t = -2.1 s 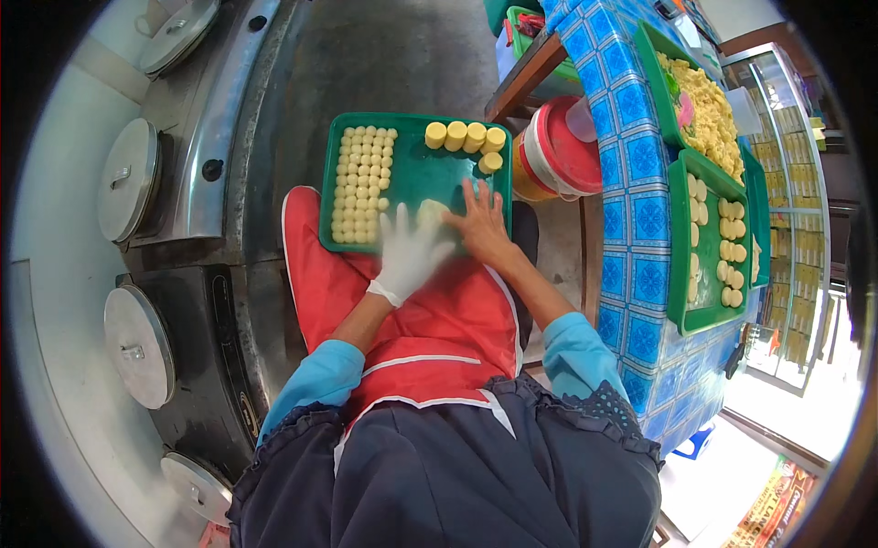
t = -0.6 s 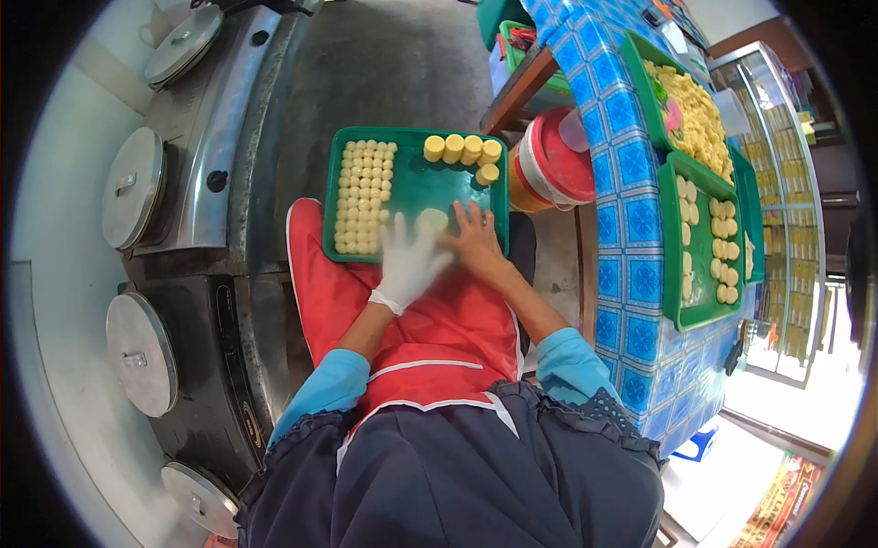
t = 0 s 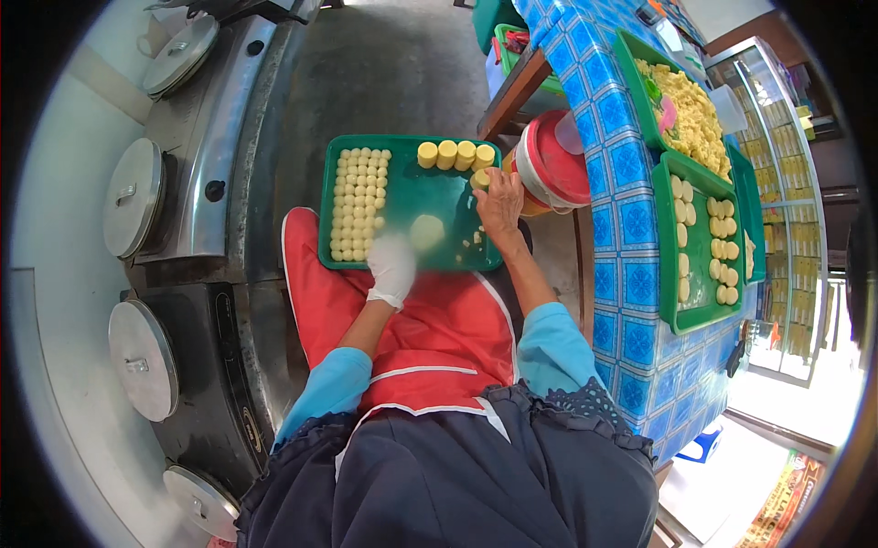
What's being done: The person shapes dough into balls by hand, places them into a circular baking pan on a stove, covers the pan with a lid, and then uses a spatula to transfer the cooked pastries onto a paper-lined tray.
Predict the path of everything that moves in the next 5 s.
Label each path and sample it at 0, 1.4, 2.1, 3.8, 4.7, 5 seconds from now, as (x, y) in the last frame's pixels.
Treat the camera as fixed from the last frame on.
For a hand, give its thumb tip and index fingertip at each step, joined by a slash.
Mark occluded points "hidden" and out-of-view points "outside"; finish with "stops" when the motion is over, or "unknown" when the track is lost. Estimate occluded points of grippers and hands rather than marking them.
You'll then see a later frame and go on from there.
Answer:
pale dough wrapper shaped into a ball: (427, 230) (431, 224) (441, 225) (442, 261) (438, 246) (445, 255)
yellow filling disc: (481, 178) (436, 222) (442, 221) hidden hidden hidden
left hand: (409, 246)/(402, 245) (422, 233)/(423, 229) (441, 224)/(441, 219) (441, 247)/(437, 216) (446, 248)/(438, 230) (441, 234)/(445, 227)
right hand: (480, 190)/(487, 173) (434, 235)/(433, 226) (448, 224)/(445, 221) (457, 249)/(447, 240) (477, 242)/(451, 243) (493, 246)/(453, 241)

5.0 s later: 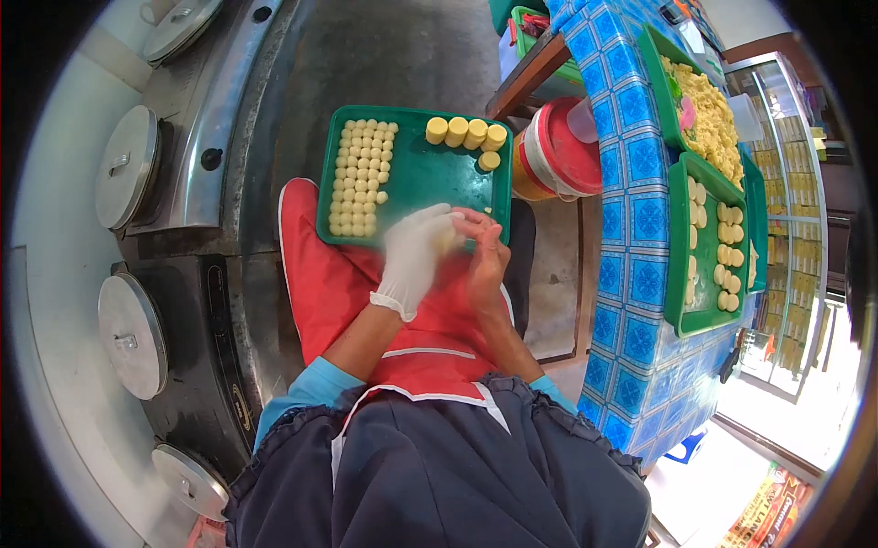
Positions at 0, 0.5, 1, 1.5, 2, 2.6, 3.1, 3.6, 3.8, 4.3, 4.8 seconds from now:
pale dough wrapper shaped into a ball: (446, 236) (450, 234) (448, 229) (445, 223) (441, 225) (437, 217) (437, 219) (436, 221) (448, 212) (454, 217) (459, 215)
left hand: (442, 213)/(446, 206) (441, 224)/(448, 214) (442, 228)/(441, 211) (452, 224)/(449, 211) (450, 226)/(444, 214) (436, 216)/(438, 209) (436, 216)/(441, 211) (415, 196)/(447, 190) (435, 205)/(443, 191) (442, 213)/(446, 198) (450, 218)/(454, 195)
right hand: (497, 228)/(454, 221) (465, 218)/(452, 211) (456, 244)/(457, 238) (460, 242)/(466, 235) (457, 238)/(462, 230) (477, 216)/(479, 210) (458, 220)/(454, 203) (466, 222)/(454, 185) (512, 199)/(493, 156) (509, 204)/(499, 157) (463, 226)/(472, 202)

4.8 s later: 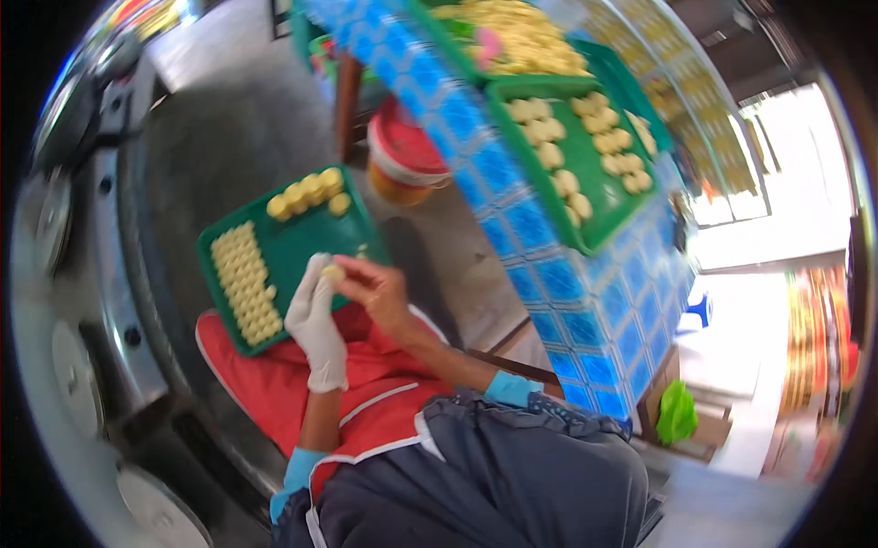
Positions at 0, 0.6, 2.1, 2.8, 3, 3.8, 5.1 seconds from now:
pale dough wrapper shaped into a ball: (332, 275) (431, 268) (565, 155) (572, 168) (567, 166) (558, 167) hidden
left hand: (325, 283)/(319, 261) (426, 279)/(420, 248) (243, 325)/(266, 307) (232, 246)/(258, 243) (235, 232)/(263, 232) (216, 282)/(235, 263) outside
right hand: (340, 283)/(337, 257) (446, 274)/(441, 244) (561, 160)/(562, 148) (575, 187)/(570, 159) (568, 188)/(563, 158) (557, 183)/(547, 156) (66, 284)/(65, 270)

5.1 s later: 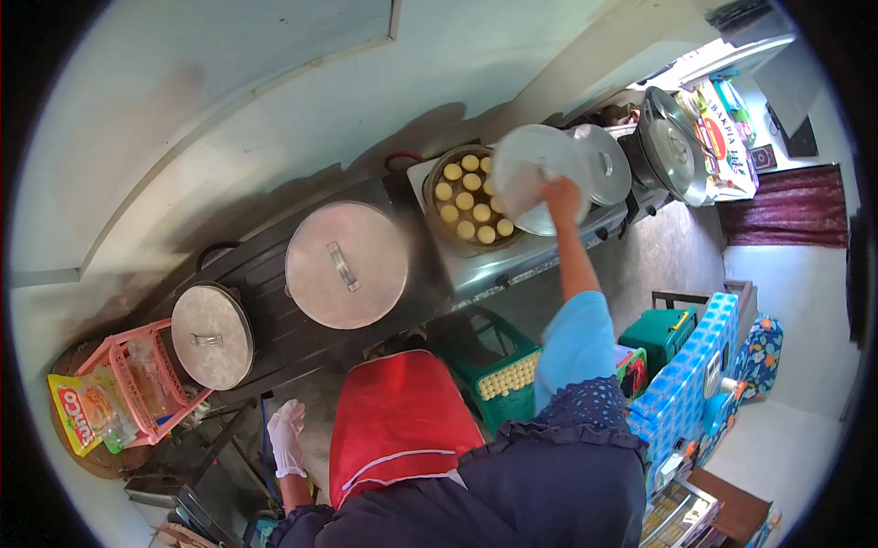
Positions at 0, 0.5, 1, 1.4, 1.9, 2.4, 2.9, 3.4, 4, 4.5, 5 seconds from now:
round aluminium lid with handle: (539, 179) (563, 167) (555, 168) stops
small metal spatula: hidden hidden hidden hidden hidden hidden hidden hidden (382, 321) (509, 226) (504, 209)
left hand: (287, 405)/(292, 405) (322, 391)/(326, 389) (279, 419)/(279, 413) (259, 475)/(257, 471) (258, 408)/(265, 401) (303, 506)/(303, 499) outside outside (322, 417)/(306, 393) (432, 267)/(421, 248) (471, 207)/(458, 181)
right hand: (537, 185)/(548, 186) (566, 167)/(577, 165) (278, 368)/(273, 362) (180, 417)/(174, 416) (392, 372)/(394, 363) (305, 379)/(298, 373) (254, 514)/(248, 513) (240, 477)/(238, 472) (371, 352)/(368, 357) (513, 242)/(515, 239) (510, 220)/(513, 216)

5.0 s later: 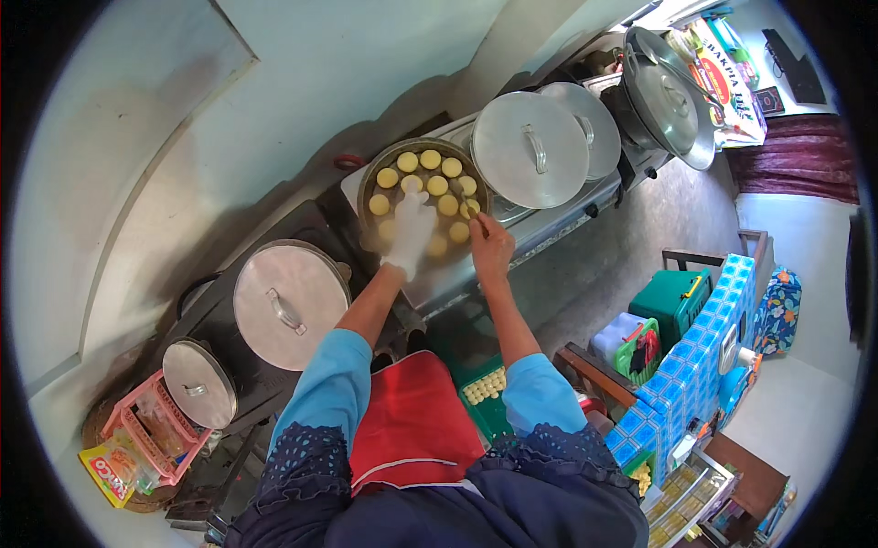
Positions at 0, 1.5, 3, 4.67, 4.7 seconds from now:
small metal spatula: (469, 207) (470, 216) (441, 196) (468, 185) (467, 188)
left hand: (431, 209)/(413, 178) (440, 215)/(423, 192) (401, 201)/(390, 182) (438, 179)/(434, 160) (436, 180)/(432, 161)
right hand: (476, 221)/(481, 214) (476, 239)/(483, 227) (448, 218)/(454, 206) (481, 209)/(483, 200) (482, 214)/(483, 205)

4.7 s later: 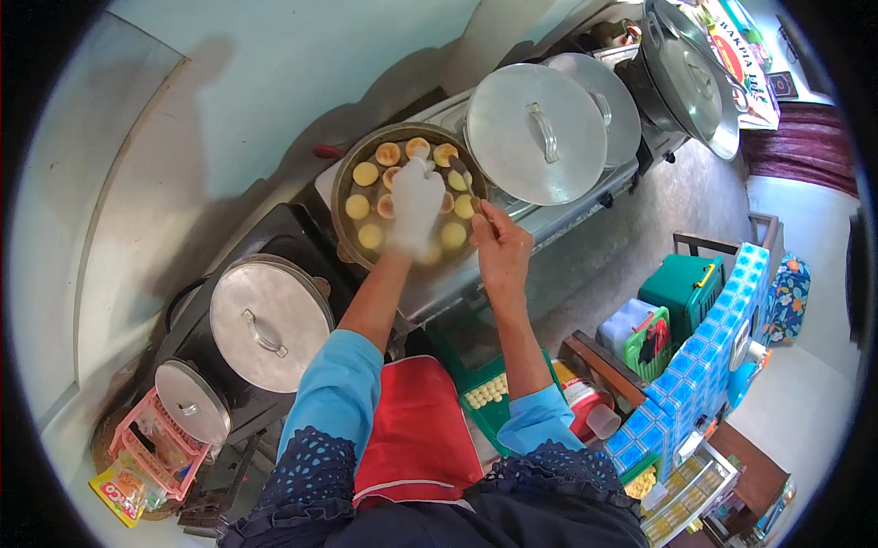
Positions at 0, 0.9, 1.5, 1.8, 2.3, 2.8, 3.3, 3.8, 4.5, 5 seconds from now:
small metal spatula: (466, 184) (488, 224) (475, 218) (481, 247) (465, 271) (467, 244) (443, 258) (446, 258) (413, 250) (412, 243)
left hand: (430, 172)/(425, 149) (464, 209)/(459, 189) (446, 235)/(434, 216) (454, 238)/(446, 219) (419, 251)/(409, 229) (403, 253)/(392, 231) (392, 272)/(384, 251) (382, 274)/(378, 251) (351, 258)/(343, 224) (372, 247)/(353, 219)
right hand: (484, 216)/(486, 204) (496, 262)/(501, 248) (479, 257)/(485, 241) (482, 271)/(489, 255) (475, 302)/(479, 285) (479, 283)/(481, 266) (460, 288)/(461, 272) (455, 284)/(458, 266) (423, 273)/(424, 258) (425, 263)/(425, 251)

